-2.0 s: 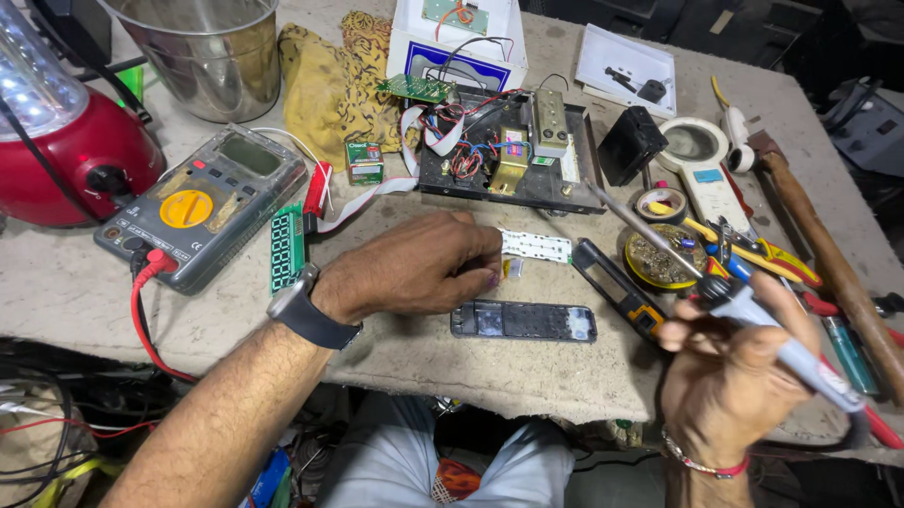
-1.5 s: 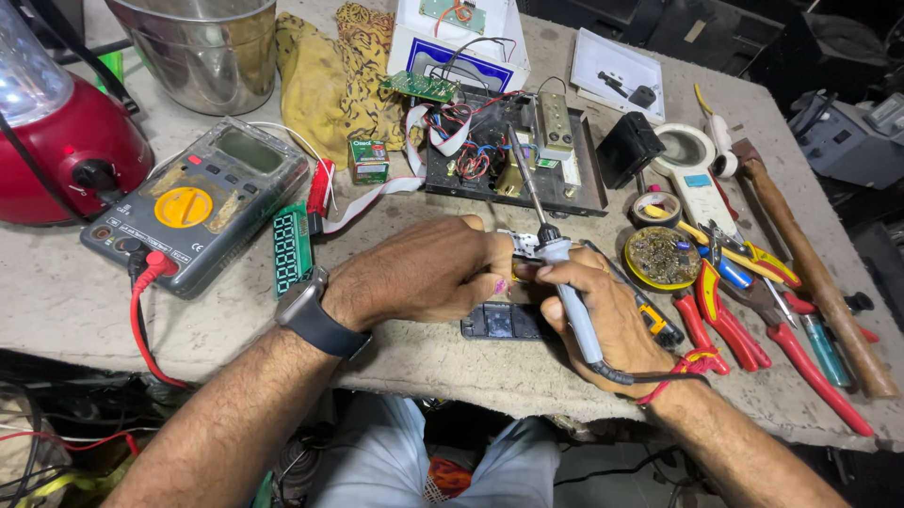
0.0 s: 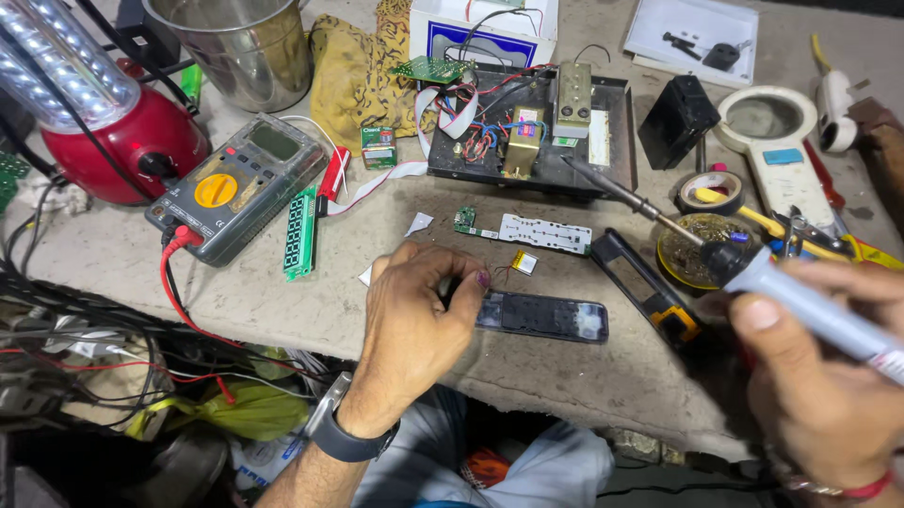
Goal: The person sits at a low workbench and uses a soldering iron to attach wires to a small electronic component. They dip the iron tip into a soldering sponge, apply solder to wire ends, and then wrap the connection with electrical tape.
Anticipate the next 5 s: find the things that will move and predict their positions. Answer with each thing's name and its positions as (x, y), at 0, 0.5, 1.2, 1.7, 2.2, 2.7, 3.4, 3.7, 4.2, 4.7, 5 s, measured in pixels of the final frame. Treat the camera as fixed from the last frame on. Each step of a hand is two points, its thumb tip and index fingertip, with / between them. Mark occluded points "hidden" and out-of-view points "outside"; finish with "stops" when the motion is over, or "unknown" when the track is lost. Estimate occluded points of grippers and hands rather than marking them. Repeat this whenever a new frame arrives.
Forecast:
grey-handled soldering iron: (749, 271) (699, 229) (637, 288) (636, 285) (623, 291) (619, 290) (619, 289) (619, 289) (619, 291) (627, 282) (630, 283)
right hand: (755, 292)/(782, 278) (724, 230)/(728, 220) (652, 306)/(659, 281) (654, 291)/(659, 268) (640, 294)/(648, 280) (637, 298)/(645, 278) (635, 302)/(643, 279) (637, 303)/(645, 277) (631, 298)/(638, 276) (648, 286)/(652, 267) (652, 285)/(659, 267)

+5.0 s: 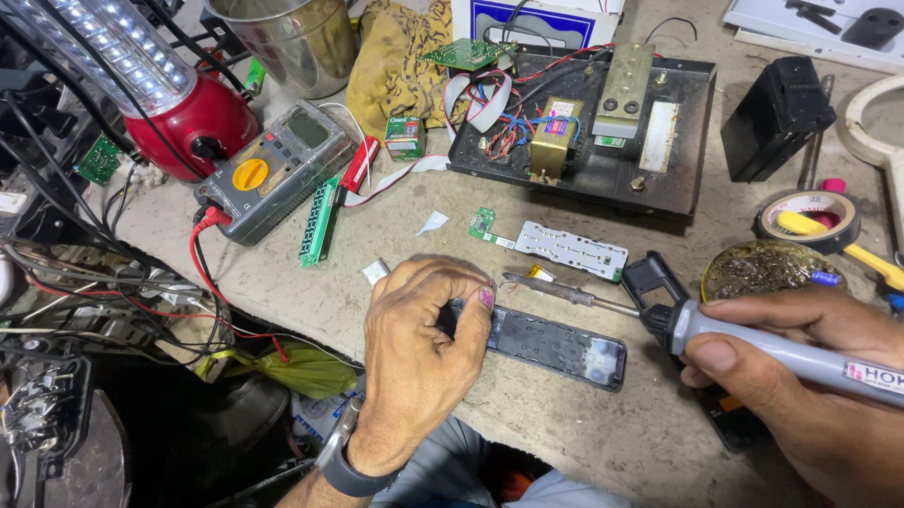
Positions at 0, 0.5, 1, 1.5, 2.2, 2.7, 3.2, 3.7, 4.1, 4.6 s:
grey-handled soldering iron: (681, 327) (695, 329) (699, 324) (762, 280) outside outside (649, 503) (577, 490) (574, 484) (570, 478)
left hand: (484, 294)/(480, 297) (482, 295)/(479, 298) (480, 295)/(475, 295) (470, 294)/(461, 290) (427, 279)/(422, 275) (437, 282)/(439, 273) (444, 290)/(443, 286) (449, 296)/(442, 287) stops
right hand: (709, 337)/(726, 312) (727, 342)/(746, 310) (736, 349)/(745, 313) (854, 377)/(803, 271) outside outside outside (571, 499)/(608, 504) (572, 486)/(606, 497) (571, 482)/(602, 488)

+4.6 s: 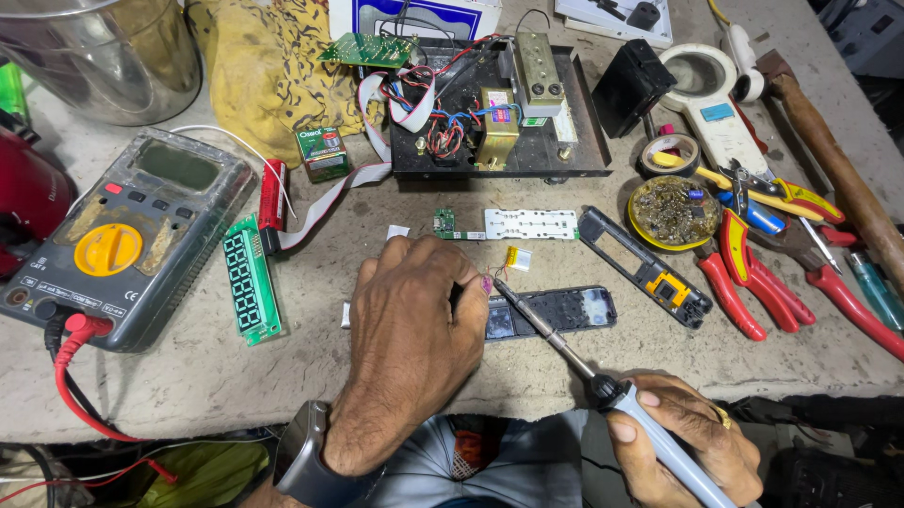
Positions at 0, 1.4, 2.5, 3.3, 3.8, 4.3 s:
grey-handled soldering iron: (619, 398) (619, 396) (627, 401) (645, 397) (673, 392) (743, 270)
right hand: (617, 401)/(650, 391) (614, 402)/(649, 392) (627, 411)/(660, 395) (644, 412)/(674, 394) (685, 417)/(712, 394) (657, 335)/(740, 277)

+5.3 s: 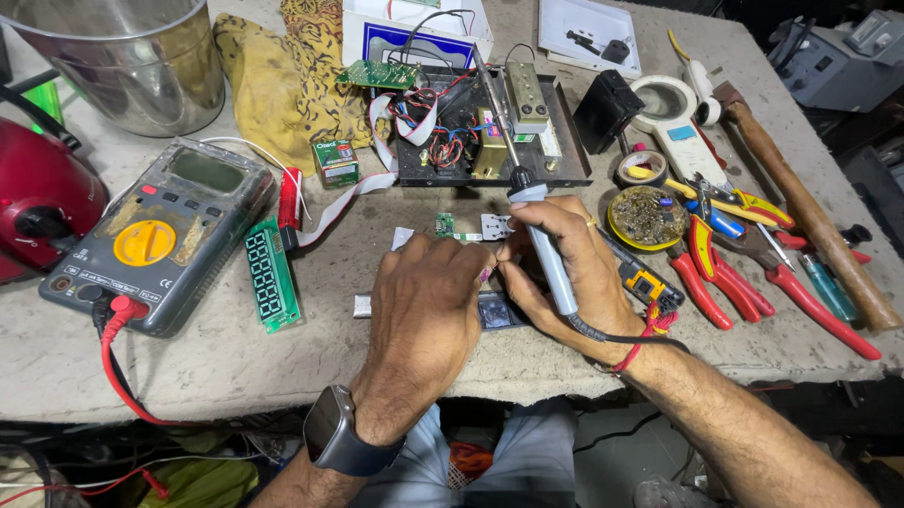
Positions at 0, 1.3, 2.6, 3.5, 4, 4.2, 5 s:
grey-handled soldering iron: (527, 195) (518, 185) (741, 178) (600, 206) (568, 228) (561, 236) (542, 270)
round yellow tin of soldering flux: (647, 216) (647, 216) (657, 219) (534, 244) (511, 250) (505, 256) (492, 268)
left hand: (471, 278)/(486, 255) (476, 271)/(481, 257) (463, 258)/(461, 249) (465, 257)/(464, 243) (462, 259)/(456, 247) stops
right hand: (504, 263)/(520, 208) (521, 242)/(518, 195) (627, 235)/(738, 177) (522, 278)/(583, 225) (503, 286)/(552, 253) (498, 291)/(545, 264) (492, 306)/(518, 288)

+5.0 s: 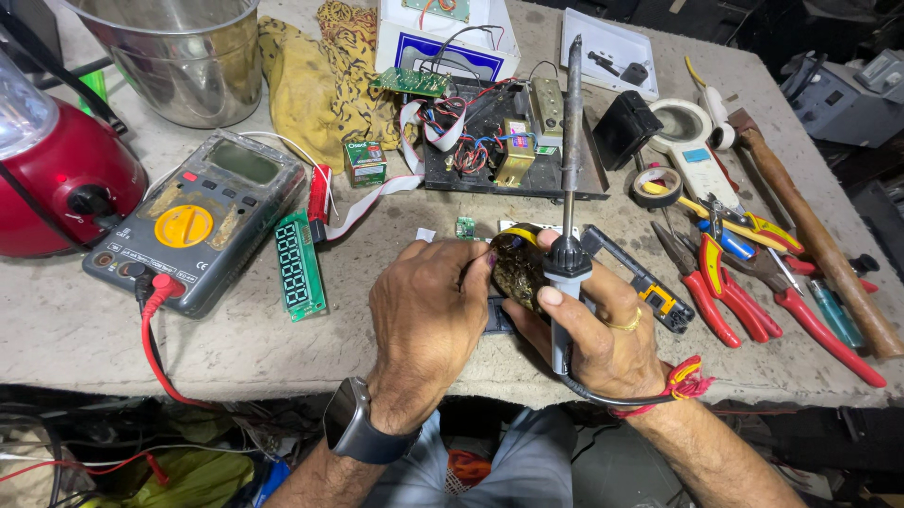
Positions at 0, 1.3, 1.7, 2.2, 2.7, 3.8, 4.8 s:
grey-handled soldering iron: (566, 274) (780, 229) (545, 205) (514, 208) (499, 212) (596, 227) (470, 213)
small silver and yellow battery with wires: hidden (491, 266) (486, 271) (482, 269) (477, 266) (470, 269) (465, 269)
round yellow tin of soldering flux: (520, 268) (687, 240) stops
left hand: (484, 260)/(479, 251) (457, 285)/(450, 269) (454, 275)/(451, 266) (453, 276)/(448, 268) (469, 295)/(472, 274) (466, 312)/(456, 299) (452, 330)/(452, 312)
right hand: (512, 307)/(547, 288) (674, 282)/(764, 264) (503, 291)/(550, 223) (493, 270)/(514, 221) (486, 280)/(506, 225) (553, 297)/(601, 240) (473, 288)/(477, 226)

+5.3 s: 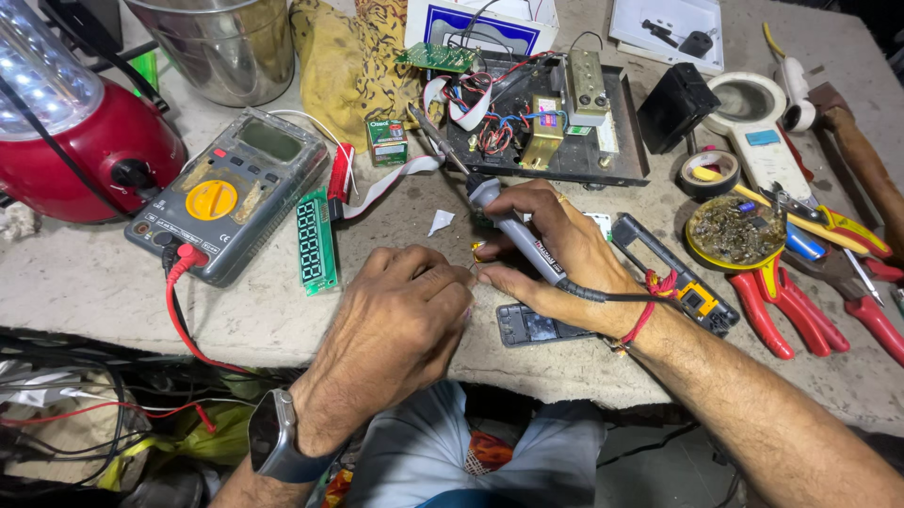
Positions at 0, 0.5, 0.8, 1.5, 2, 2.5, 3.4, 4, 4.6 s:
grey-handled soldering iron: (486, 193) (487, 193) (522, 177) (799, 227) (685, 316) (661, 333) (623, 354) (617, 348) (613, 351)
left hand: (463, 316)/(465, 293) (466, 322)/(468, 307) (466, 310)/(473, 289) (476, 302)/(468, 291) (473, 286)/(468, 284) (472, 292)/(466, 286) (483, 290)/(477, 286) stops
right hand: (489, 274)/(493, 205) (492, 270)/(493, 202) (518, 242)/(543, 183) (849, 318)/(785, 281) (724, 329)/(667, 329) (705, 345)/(633, 355) (651, 377)/(669, 350) (634, 371)/(651, 335) (630, 381)/(646, 338)

